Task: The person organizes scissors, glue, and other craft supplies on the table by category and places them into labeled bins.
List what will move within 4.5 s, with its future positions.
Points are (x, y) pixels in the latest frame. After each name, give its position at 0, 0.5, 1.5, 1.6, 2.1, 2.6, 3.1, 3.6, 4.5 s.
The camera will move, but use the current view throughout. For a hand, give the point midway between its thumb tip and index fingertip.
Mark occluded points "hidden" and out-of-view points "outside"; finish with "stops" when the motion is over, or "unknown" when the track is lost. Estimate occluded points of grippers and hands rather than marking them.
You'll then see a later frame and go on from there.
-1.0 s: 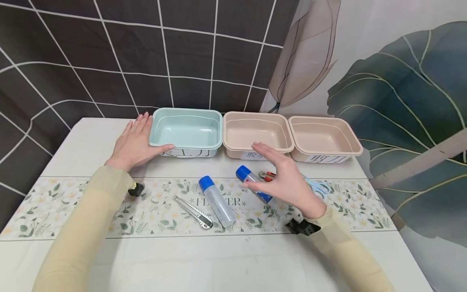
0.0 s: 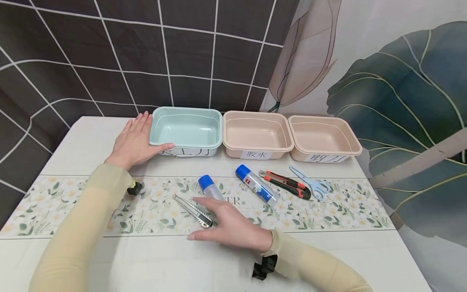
silver utility knife: (193, 211) (190, 214) (174, 229) (174, 235) (177, 223) (200, 183) (211, 158) (211, 141) (184, 133)
right hand: (193, 216) (187, 227) (190, 229) (190, 230) (193, 221) (211, 183) (222, 161) (221, 143) (195, 126)

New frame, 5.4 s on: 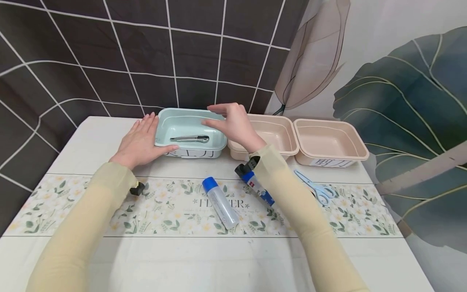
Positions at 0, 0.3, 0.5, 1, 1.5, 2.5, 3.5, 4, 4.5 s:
right hand: (207, 115) (215, 120) (220, 123) (238, 132) (253, 141) (275, 154) (293, 173) (297, 184) (298, 189)

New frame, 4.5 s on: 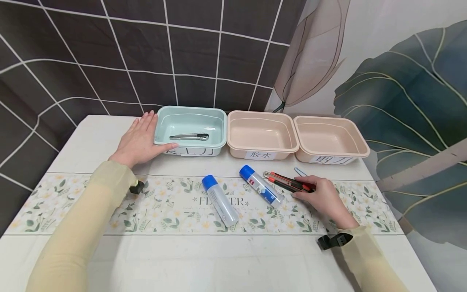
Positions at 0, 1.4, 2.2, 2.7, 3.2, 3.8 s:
red and black utility knife: (290, 183) (288, 172) (260, 155) (237, 137) (218, 125) (193, 121)
right hand: (298, 186) (296, 175) (269, 157) (247, 139) (229, 128) (203, 122)

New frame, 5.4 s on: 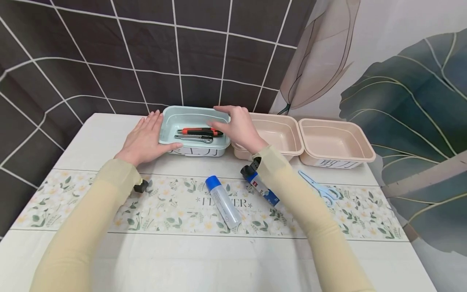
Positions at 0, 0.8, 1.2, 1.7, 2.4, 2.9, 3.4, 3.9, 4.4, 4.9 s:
right hand: (214, 114) (233, 132) (241, 138) (253, 145) (264, 158) (268, 168) (267, 182) (266, 187) stops

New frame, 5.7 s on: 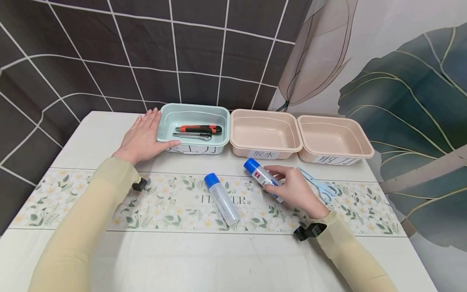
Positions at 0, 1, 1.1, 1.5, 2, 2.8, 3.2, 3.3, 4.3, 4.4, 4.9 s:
labeled glue bottle with blue cap: (265, 180) (278, 131) (276, 123) (267, 123) (258, 134) stops
right hand: (267, 177) (282, 129) (281, 124) (270, 123) (261, 134) (261, 117) (254, 124) (253, 127) (231, 175) (229, 179) (221, 194)

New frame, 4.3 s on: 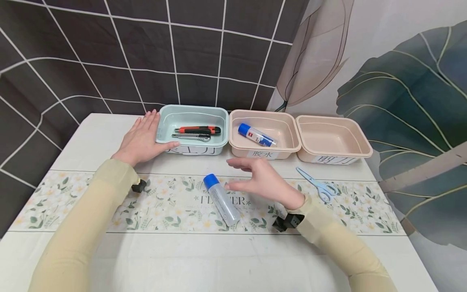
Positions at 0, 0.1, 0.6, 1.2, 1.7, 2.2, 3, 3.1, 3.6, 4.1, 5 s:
clear glue bottle with blue cap: (222, 200) (222, 200) (221, 200) (222, 196) (224, 193) (225, 191) (260, 141) (264, 134) (266, 121) (263, 128) (252, 141)
right hand: (229, 175) (228, 180) (220, 194) (222, 196) (223, 193) (225, 190) (263, 142) (267, 133) (269, 121) (266, 127) (265, 129)

